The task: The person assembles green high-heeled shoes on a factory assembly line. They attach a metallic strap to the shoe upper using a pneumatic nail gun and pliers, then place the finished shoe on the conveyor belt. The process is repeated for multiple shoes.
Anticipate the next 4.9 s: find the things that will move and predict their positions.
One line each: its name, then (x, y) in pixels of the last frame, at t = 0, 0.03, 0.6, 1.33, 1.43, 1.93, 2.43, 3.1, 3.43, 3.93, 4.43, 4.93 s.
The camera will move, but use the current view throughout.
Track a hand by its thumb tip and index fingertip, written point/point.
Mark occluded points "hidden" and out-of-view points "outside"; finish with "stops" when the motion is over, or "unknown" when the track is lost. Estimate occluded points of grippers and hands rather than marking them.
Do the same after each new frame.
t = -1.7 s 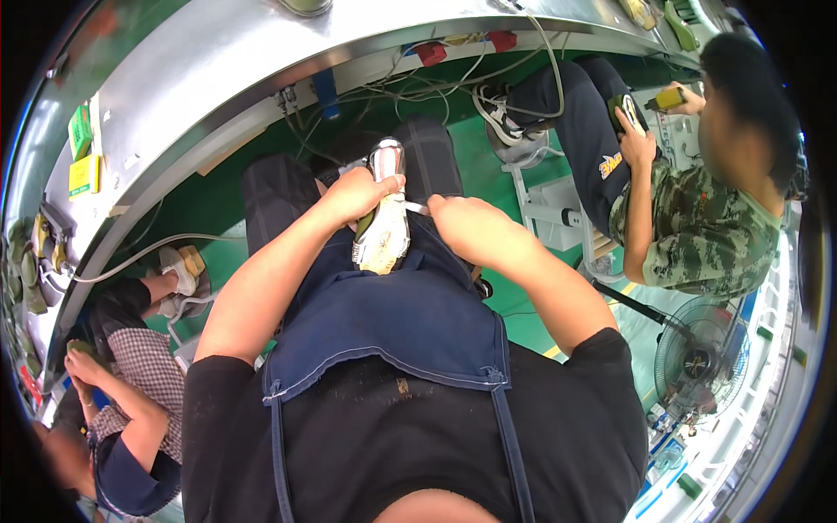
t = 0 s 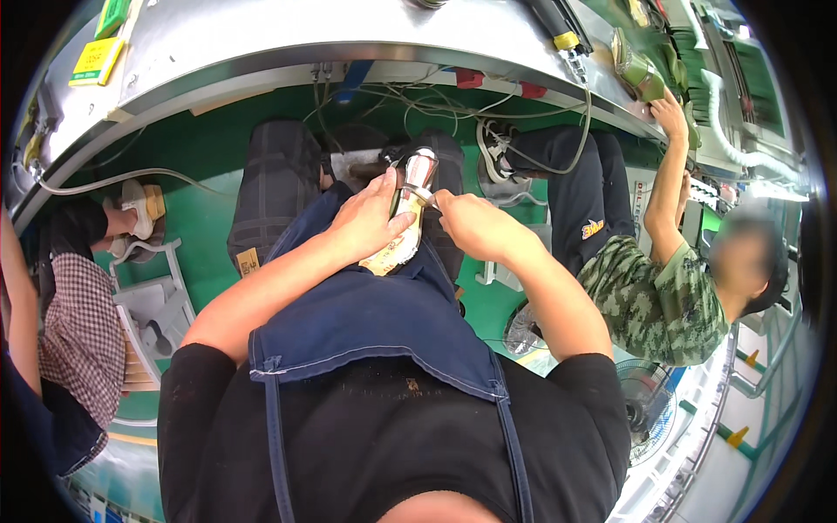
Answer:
green high-heeled shoe on last: (403, 216) (403, 216) (397, 216) (395, 214) (395, 213) (395, 215) (392, 210) (381, 228) (383, 234) (384, 239) (385, 232) (383, 231)
yellow-handled pliers: (435, 201) (435, 202) (437, 207) (432, 201) (431, 200) (429, 204) (432, 206) (502, 111) (546, 54) stops
yellow and black pneumatic nail gun: (552, 16) (552, 16) (552, 16) (552, 16) (552, 16) (552, 16) (552, 16) (563, 44) (569, 63) (469, 248) (475, 216) (449, 203)
left hand: (409, 216)/(387, 168) (409, 217)/(387, 168) (417, 138)/(438, 145) (416, 140)/(434, 149) (416, 140)/(434, 149) (407, 174)/(394, 174) (406, 181)/(406, 195) (395, 203)/(374, 202) (394, 210)/(371, 207) (399, 211)/(376, 208) (403, 203)/(377, 202) (408, 213)/(379, 198)
right hand: (442, 221)/(450, 210) (441, 220)/(449, 210) (447, 220)/(445, 215) (460, 216)/(449, 207) (460, 215)/(450, 207) (449, 219)/(448, 214) (443, 226)/(446, 219) (530, 9)/outside (556, 88)/(563, 72) (475, 287)/(470, 264) (477, 261)/(477, 240) (462, 244)/(466, 231)

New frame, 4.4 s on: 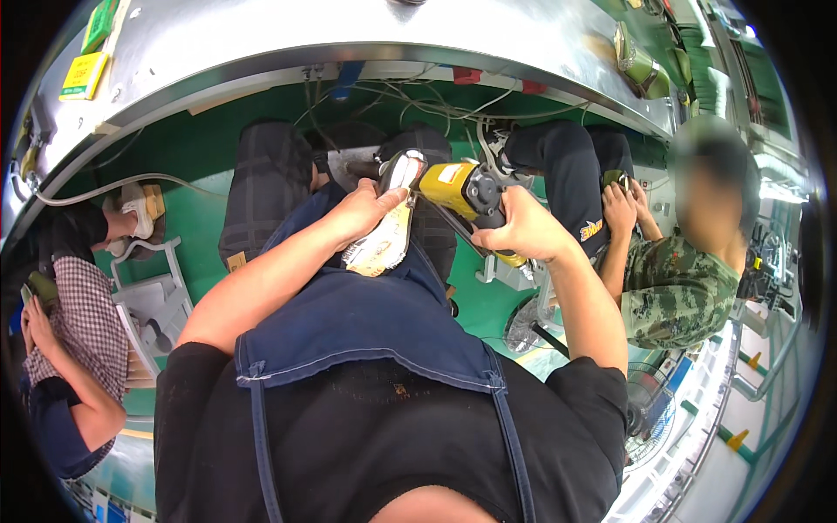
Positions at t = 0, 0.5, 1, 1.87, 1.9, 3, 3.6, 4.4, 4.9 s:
green high-heeled shoe on last: (386, 220) (383, 219) (378, 225) (393, 199) (393, 200) (419, 174) (419, 191) (420, 184) (427, 170)
yellow and black pneumatic nail gun: (473, 199) (446, 184) (439, 193) (561, 31) (574, 37) stops
left hand: (403, 190)/(377, 192) (408, 199)/(380, 188) (405, 214)/(378, 193) (417, 205)/(407, 197) (417, 203)/(407, 197) (420, 192)/(424, 90) (416, 193)/(436, 103) (423, 201)/(423, 97) (418, 228)/(422, 131)
right hand: (477, 241)/(477, 222) (462, 224)/(466, 212) (462, 229)/(459, 205) (483, 1)/outside (480, 1)/outside (424, 257)/(463, 225) (419, 267)/(453, 251) (433, 266)/(464, 248) (456, 199)/(468, 191)

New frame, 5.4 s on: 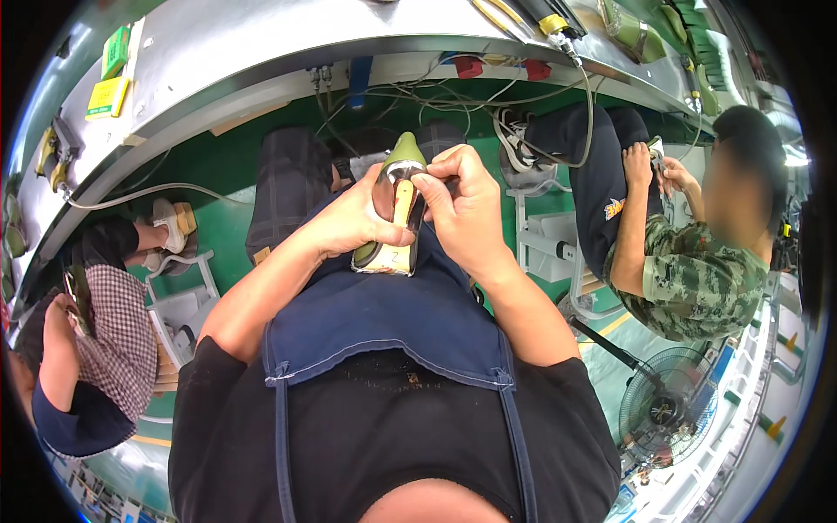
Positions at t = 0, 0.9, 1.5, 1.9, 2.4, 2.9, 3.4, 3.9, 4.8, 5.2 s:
green high-heeled shoe on last: (395, 204) (367, 157) outside outside outside outside outside outside outside outside
left hand: (411, 239)/(414, 175) (382, 182)/(360, 77) (419, 17)/outside outside outside outside outside outside outside outside
right hand: (413, 177)/(431, 172) (392, 252)/(416, 118) (524, 59)/(520, 16) outside outside outside outside outside outside outside

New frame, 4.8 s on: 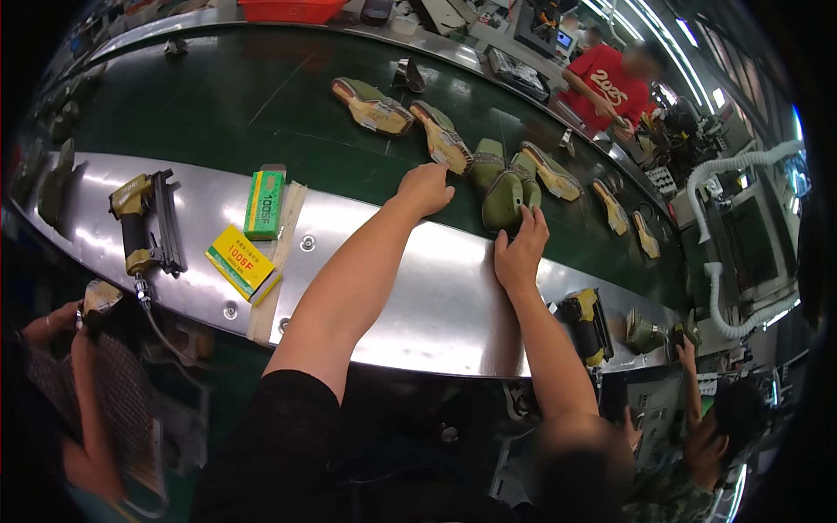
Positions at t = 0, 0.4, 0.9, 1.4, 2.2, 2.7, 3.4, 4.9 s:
green high-heeled shoe on last: (552, 171) (552, 171) (552, 171) (543, 166) (532, 161) (572, 170) (556, 139) (515, 300)
metallic strap loop: (568, 141) (568, 141) (568, 141) (568, 141) (568, 141) (568, 141) (554, 130) (452, 291)
left hand: (450, 191)/(443, 166) (465, 219)/(463, 199) (465, 219)/(461, 197) (462, 219)/(458, 199) (462, 215)/(460, 192) (468, 217)/(463, 191) (459, 215)/(462, 182) (412, 282)/(413, 273)
right hand: (502, 232)/(524, 206) (495, 229)/(517, 204) (540, 189)/(560, 173) (532, 191)/(549, 173) (537, 181)/(551, 167) (560, 179)/(569, 188) (565, 156)/(565, 156) (543, 339)/(533, 314)

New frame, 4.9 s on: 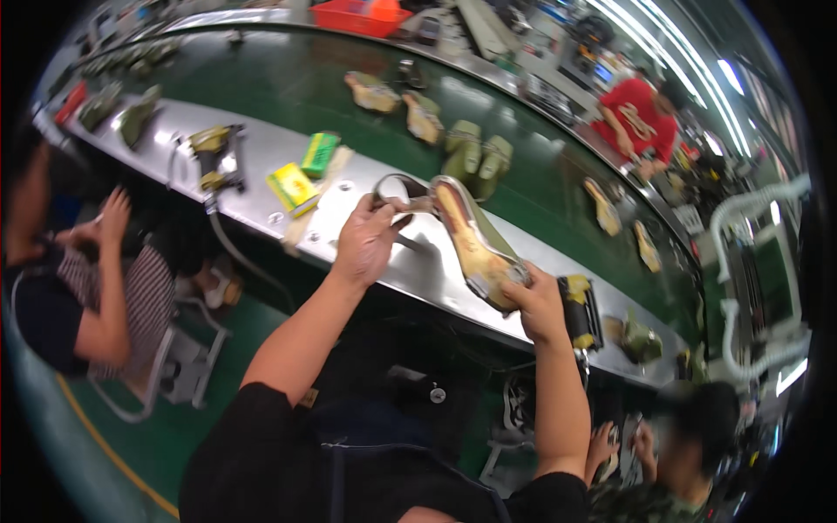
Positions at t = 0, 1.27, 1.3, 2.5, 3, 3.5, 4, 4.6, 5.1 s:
green high-heeled shoe on last: (477, 245) (452, 233) (456, 237) (477, 256) (477, 256) (477, 256) (477, 256) (474, 250) (470, 370)
metallic strap loop: (403, 196) (349, 257) (352, 259) (452, 337) (442, 333) (445, 332) (459, 289) (478, 348) (493, 396)
left hand: (387, 206)/(390, 200) (323, 235)/(331, 239) (327, 237)/(336, 242) (440, 285)/(445, 288) (417, 277)/(438, 288) (423, 284)/(437, 281) (445, 236)/(454, 234) (444, 263)/(451, 248) (441, 389)/(497, 348)
right hand: (501, 286)/(499, 268) (450, 263)/(467, 221) (460, 258)/(469, 220) (468, 314)/(466, 312) (467, 321)/(459, 326) (477, 311)/(456, 312) (486, 289)/(471, 291) (442, 274)/(497, 253) (499, 393)/(491, 349)

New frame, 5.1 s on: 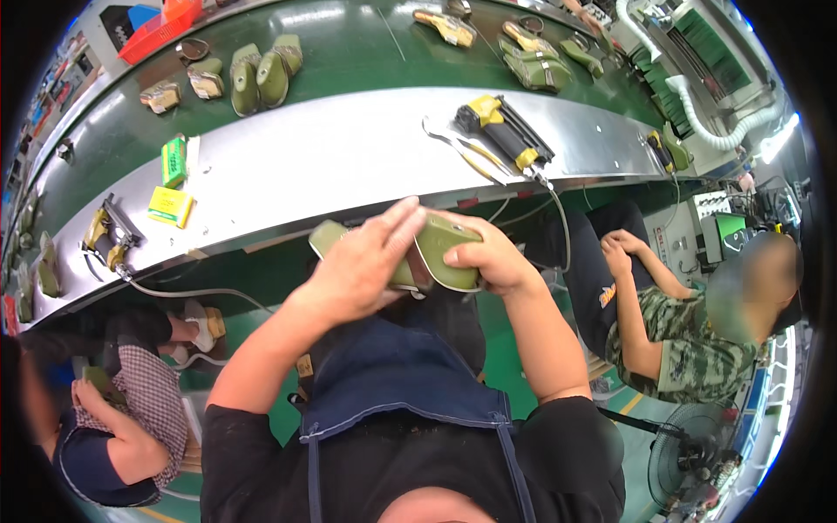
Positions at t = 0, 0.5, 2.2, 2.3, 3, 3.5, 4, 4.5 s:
green high-heeled shoe on last: (408, 251) (437, 325) (419, 328) (419, 327) (417, 321) stops
metallic strap loop: (418, 268) (447, 309) (424, 283) (424, 282) (422, 273) stops
left hand: (398, 287)/(416, 213) (439, 348)/(426, 309) (424, 292)/(422, 291) (421, 288)/(420, 286) (416, 276)/(417, 261) (415, 279)/(418, 267) (415, 275)/(417, 266) (412, 269)/(413, 263)
right hand: (450, 258)/(420, 218) (466, 303)/(455, 298) (433, 274)/(428, 278) (431, 275)/(428, 277) (433, 275)/(431, 263) (434, 276)/(430, 263) (434, 274)/(431, 262) (432, 268)/(429, 259)

